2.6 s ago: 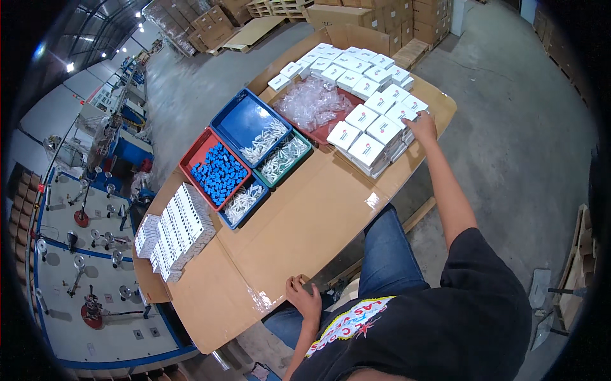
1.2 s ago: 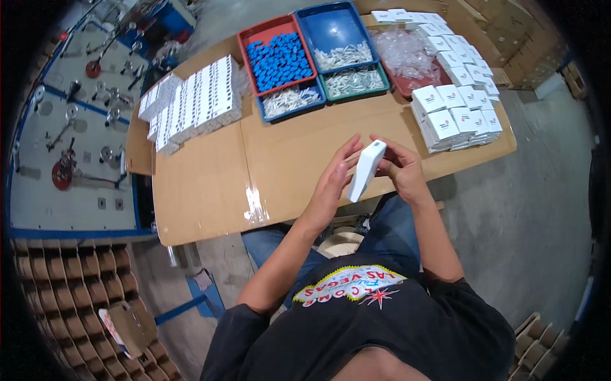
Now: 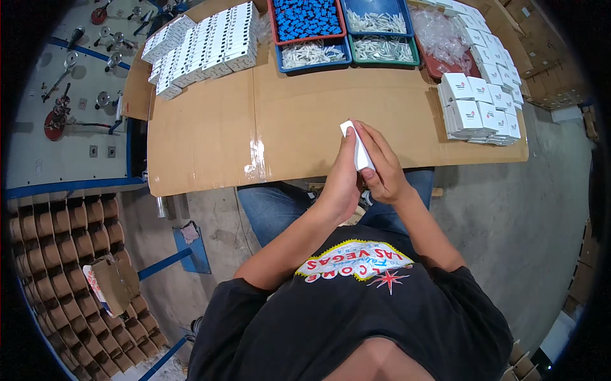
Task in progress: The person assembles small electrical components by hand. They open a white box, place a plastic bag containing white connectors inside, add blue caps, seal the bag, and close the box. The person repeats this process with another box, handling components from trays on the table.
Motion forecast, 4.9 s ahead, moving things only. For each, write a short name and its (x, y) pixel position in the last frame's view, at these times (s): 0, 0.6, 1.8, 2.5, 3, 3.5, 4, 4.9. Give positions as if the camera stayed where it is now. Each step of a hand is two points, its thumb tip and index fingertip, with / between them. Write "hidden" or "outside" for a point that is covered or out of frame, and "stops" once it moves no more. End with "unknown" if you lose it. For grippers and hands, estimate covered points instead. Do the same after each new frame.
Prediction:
white plastic box base: (356, 147) (348, 145) (343, 145) (348, 156) (344, 151) stops
white plastic box lid with logo: (361, 147) (352, 145) (348, 145) (352, 155) (349, 150) stops
left hand: (346, 129)/(367, 133) (340, 134)/(354, 132) (336, 135)/(349, 130) (328, 141)/(354, 147) (335, 144)/(355, 146) (335, 144)/(353, 145) (335, 145)/(357, 147) (352, 175)/(324, 131)
right hand: (360, 172)/(358, 126) (357, 164)/(353, 127) (361, 156)/(348, 129) (339, 169)/(340, 135) (343, 165)/(343, 135) (347, 161)/(343, 136) (351, 156)/(343, 137) (366, 141)/(353, 132)

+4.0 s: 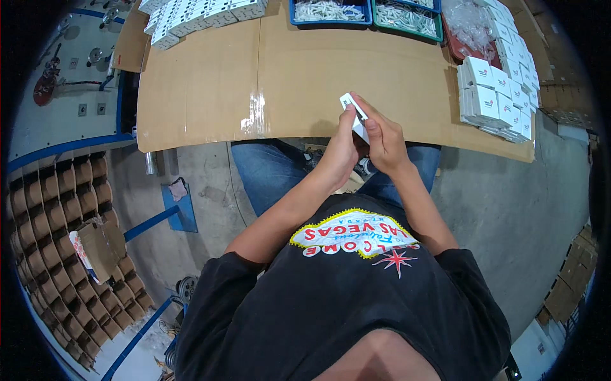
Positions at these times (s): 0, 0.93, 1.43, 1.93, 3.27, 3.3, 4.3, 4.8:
white plastic box base: (353, 118) (351, 113) (346, 127) (328, 117) (351, 126) (354, 126) (341, 120) (339, 123)
white plastic box lid with logo: (359, 115) (356, 113) (352, 125) (334, 115) (357, 125) (360, 126) (346, 120) (344, 123)
left hand: (350, 105)/(371, 111) (364, 141)/(339, 88) (334, 112)/(357, 115) (325, 111)/(342, 115) (356, 153)/(332, 91) (358, 155)/(335, 92) (334, 111)/(355, 114) (332, 113)/(354, 115)
right hand: (366, 120)/(359, 97) (383, 106)/(368, 95) (351, 137)/(354, 104) (341, 136)/(340, 110) (364, 109)/(348, 115) (362, 111)/(349, 112) (341, 135)/(347, 102) (344, 133)/(343, 105)

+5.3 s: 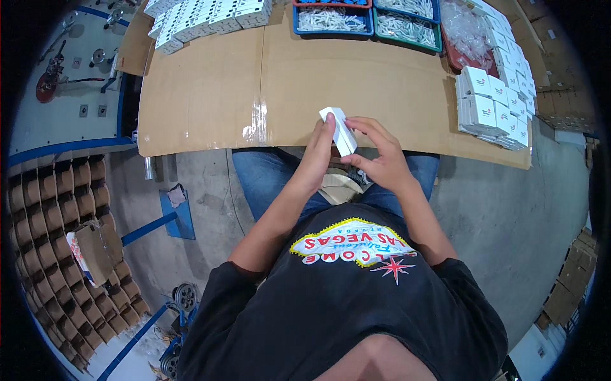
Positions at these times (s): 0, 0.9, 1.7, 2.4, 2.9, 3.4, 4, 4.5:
white plastic box base: (337, 131) (339, 132) (341, 128) (344, 128) (353, 131) (342, 127) (339, 129) (337, 132)
white plastic box lid with logo: (344, 130) (348, 133) (348, 128) (353, 127) (359, 130) (351, 129) (344, 129) (345, 131)
left hand: (317, 113)/(345, 122) (336, 124)/(350, 123) (353, 134)/(333, 108) (358, 141)/(333, 107) (362, 159)/(333, 101) (352, 138)/(336, 107) (350, 138)/(330, 104) (348, 138)/(329, 106)
right hand: (344, 163)/(347, 123) (348, 153)/(345, 110) (354, 140)/(348, 113) (366, 138)/(350, 116) (351, 135)/(351, 108) (347, 151)/(350, 109) (351, 143)/(347, 115) (353, 141)/(344, 117)

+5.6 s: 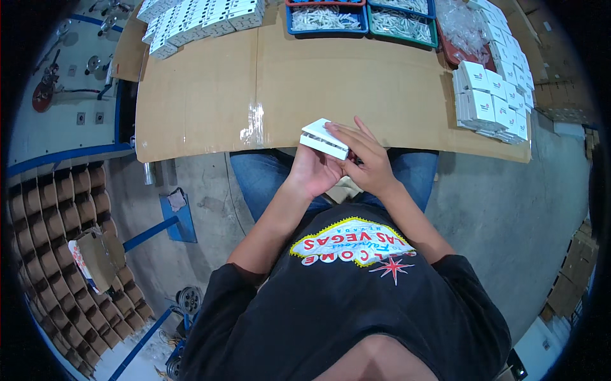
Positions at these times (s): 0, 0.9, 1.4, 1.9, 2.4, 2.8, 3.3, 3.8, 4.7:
white plastic box base: (324, 143) (319, 133) (347, 136) (332, 134) (323, 132) (325, 132) (344, 129) (335, 136) (333, 133)
white plastic box lid with logo: (326, 134) (320, 124) (353, 134) (339, 133) (329, 131) (331, 132) (348, 128) (344, 136) (342, 132)
left hand: (315, 126)/(338, 125) (299, 118)/(319, 110) (357, 158)/(334, 106) (318, 124)/(339, 126) (317, 124)/(338, 132) (319, 126)/(333, 126) (352, 160)/(329, 105) (327, 125)/(344, 120) (326, 122)/(345, 122)
right hand: (340, 159)/(332, 130) (343, 148)/(334, 131) (343, 133)/(342, 111) (343, 153)/(333, 119) (338, 153)/(334, 125) (340, 153)/(336, 121) (347, 146)/(347, 108) (334, 165)/(339, 109) (340, 148)/(341, 112)

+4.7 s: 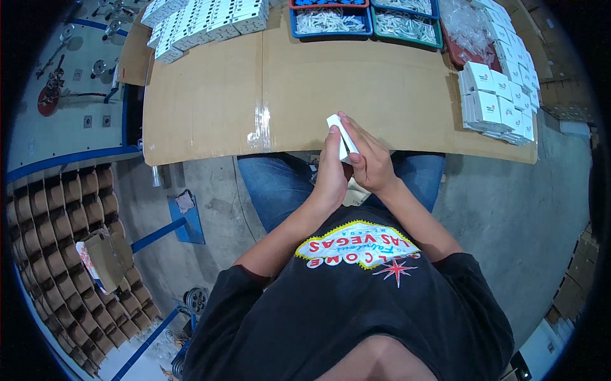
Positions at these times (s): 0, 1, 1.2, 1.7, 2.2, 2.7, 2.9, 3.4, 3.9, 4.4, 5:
left hand: (331, 127)/(350, 126) (331, 123)/(354, 134) (332, 123)/(358, 138) (338, 125)/(361, 130) (339, 130)/(358, 134) (352, 151)/(324, 108) (348, 149)/(331, 116) (360, 158)/(334, 109) (355, 153)/(331, 110) (335, 127)/(330, 117) (310, 115)/(342, 126)
right hand: (345, 153)/(346, 117) (340, 149)/(337, 124) (341, 149)/(341, 119) (349, 146)/(346, 118) (354, 142)/(348, 121) (348, 153)/(345, 114) (345, 165)/(345, 118) (348, 171)/(355, 119) (359, 151)/(355, 119) (353, 147)/(348, 121) (345, 157)/(345, 125)

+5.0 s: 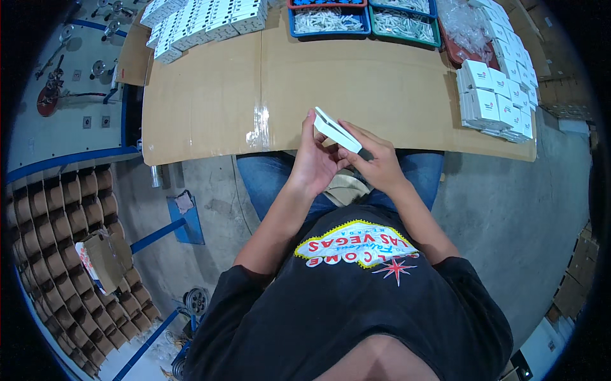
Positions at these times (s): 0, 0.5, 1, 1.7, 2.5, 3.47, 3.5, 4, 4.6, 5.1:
white plastic box base: (336, 133) (354, 138) (339, 128) (336, 129) (349, 139) (346, 135) (346, 135) (345, 131) (343, 141) (319, 119)
white plastic box lid with logo: (340, 129) (360, 136) (345, 129) (342, 129) (355, 139) (354, 131) (354, 131) (353, 129) (368, 129) (374, 113)
left hand: (309, 113)/(341, 124) (359, 163)/(341, 110) (335, 127)/(351, 131) (338, 133)/(344, 126) (337, 129)/(361, 135) (340, 131)/(359, 128) (340, 132)/(358, 128) (358, 159)/(328, 109) (355, 162)/(336, 121) (315, 115)/(310, 106)
right hand: (345, 155)/(344, 123) (357, 130)/(350, 114) (348, 144)/(346, 116) (353, 147)/(347, 120) (345, 154)/(346, 116) (362, 143)/(349, 111) (361, 144)/(349, 111) (354, 141)/(347, 112) (381, 126)/(371, 130) (382, 102)/(385, 100)

